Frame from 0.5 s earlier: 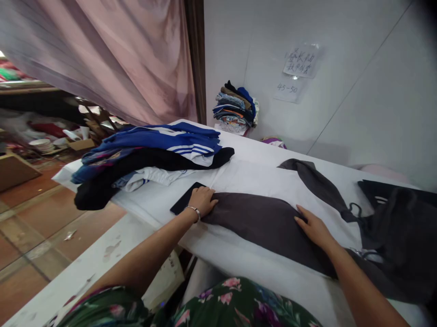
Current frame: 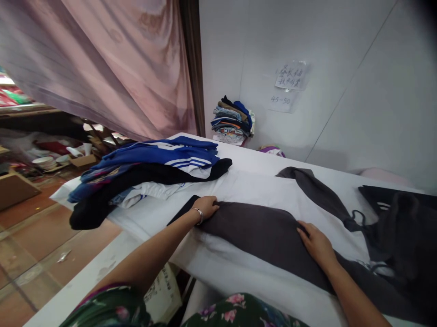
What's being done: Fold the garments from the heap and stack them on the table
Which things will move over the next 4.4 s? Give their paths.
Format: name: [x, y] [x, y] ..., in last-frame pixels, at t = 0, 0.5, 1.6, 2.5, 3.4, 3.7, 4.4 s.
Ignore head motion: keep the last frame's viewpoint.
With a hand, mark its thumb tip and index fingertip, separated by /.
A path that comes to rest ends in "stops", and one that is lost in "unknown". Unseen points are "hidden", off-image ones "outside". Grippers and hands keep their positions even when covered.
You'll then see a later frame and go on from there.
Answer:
gray and white hoodie: [287, 220] [287, 220] [287, 221] [285, 217] [285, 217] [285, 217] [275, 218]
left hand: [219, 207]/[217, 206] [228, 211]/[228, 201] [263, 226]/[264, 217] [255, 217]/[252, 204] [252, 180]/[246, 173] [250, 183]/[245, 179] [249, 183]/[244, 178]
right hand: [302, 231]/[302, 223] [312, 238]/[309, 229] [380, 278]/[372, 276] [314, 248]/[311, 228] [312, 256]/[310, 234] [319, 238]/[311, 230] [278, 175]/[276, 172]

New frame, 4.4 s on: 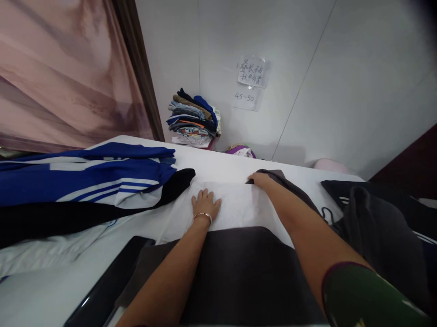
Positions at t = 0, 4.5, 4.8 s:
gray and white hoodie: [253, 236] [288, 295] [293, 297]
left hand: [218, 199]/[212, 193] [232, 302]/[236, 287] [203, 241]/[205, 235]
right hand: [251, 181]/[248, 178] [347, 237]/[343, 236] [338, 234]/[334, 230]

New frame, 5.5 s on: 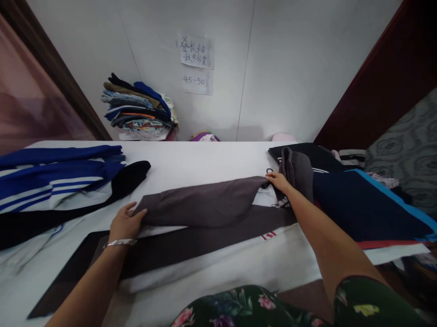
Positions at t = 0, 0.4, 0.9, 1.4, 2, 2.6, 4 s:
gray and white hoodie: [215, 220] [219, 222] [219, 222] [219, 222] [216, 235] [216, 235] [214, 228]
right hand: [264, 176]/[264, 177] [266, 171]/[265, 168] [251, 183]/[251, 173] [223, 206]/[222, 195] [223, 211]/[218, 202] [219, 221]/[214, 211] [275, 225]/[265, 221]

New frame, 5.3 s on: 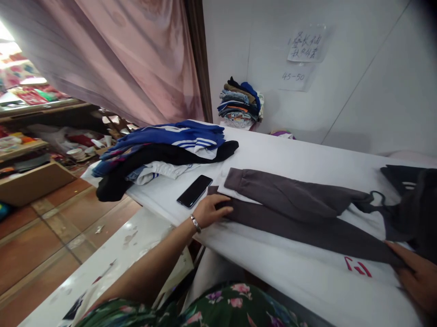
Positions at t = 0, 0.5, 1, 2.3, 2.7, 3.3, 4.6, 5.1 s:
gray and white hoodie: [300, 216] [302, 214] [297, 214] [279, 207] [275, 206] [268, 205] [269, 203] [277, 212]
left hand: [229, 206]/[230, 199] [229, 180]/[223, 186] [217, 178]/[214, 179] [254, 193]/[255, 182] [255, 194]/[255, 182] [257, 193]/[257, 183] [276, 192]/[273, 186] [344, 307]/outside

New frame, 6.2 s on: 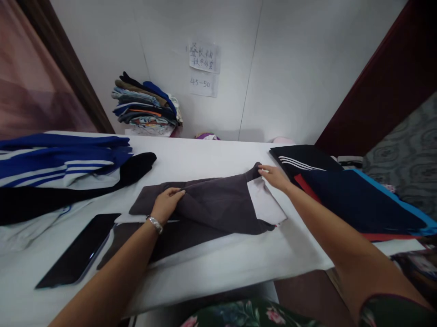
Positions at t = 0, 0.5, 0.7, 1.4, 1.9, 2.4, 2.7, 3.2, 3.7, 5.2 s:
left hand: [187, 188]/[185, 189] [182, 191]/[181, 191] [181, 192]/[180, 193] [179, 192]/[178, 193] [174, 195]/[175, 184] [180, 200]/[183, 193] [168, 216]/[183, 207] [158, 215]/[168, 210] [178, 195]/[172, 192] [172, 194]/[171, 198]
right hand: [259, 171]/[256, 168] [255, 174]/[257, 166] [249, 174]/[248, 167] [247, 175]/[247, 170] [264, 217]/[262, 201] [259, 229]/[255, 210] [260, 230]/[251, 216] [259, 232]/[251, 220] [253, 179]/[252, 169] [245, 181]/[241, 176]

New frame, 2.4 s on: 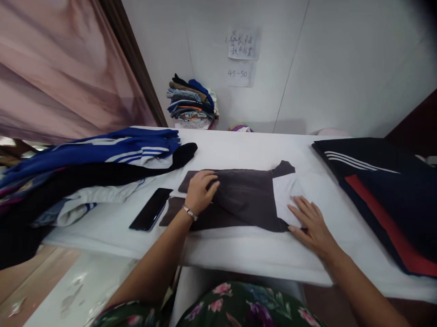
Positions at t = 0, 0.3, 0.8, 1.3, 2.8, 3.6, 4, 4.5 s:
left hand: [216, 185]/[218, 179] [205, 197]/[217, 191] [198, 194]/[205, 192] [213, 181]/[209, 177] [208, 179]/[207, 182] [206, 178]/[204, 182] [208, 180]/[206, 185] [209, 180]/[206, 183]
right hand: [290, 226]/[287, 206] [291, 228]/[282, 212] [290, 230]/[281, 215] [287, 173]/[288, 163] [278, 175]/[274, 169] [273, 161]/[273, 165] [269, 177]/[267, 174] [296, 193]/[291, 192]

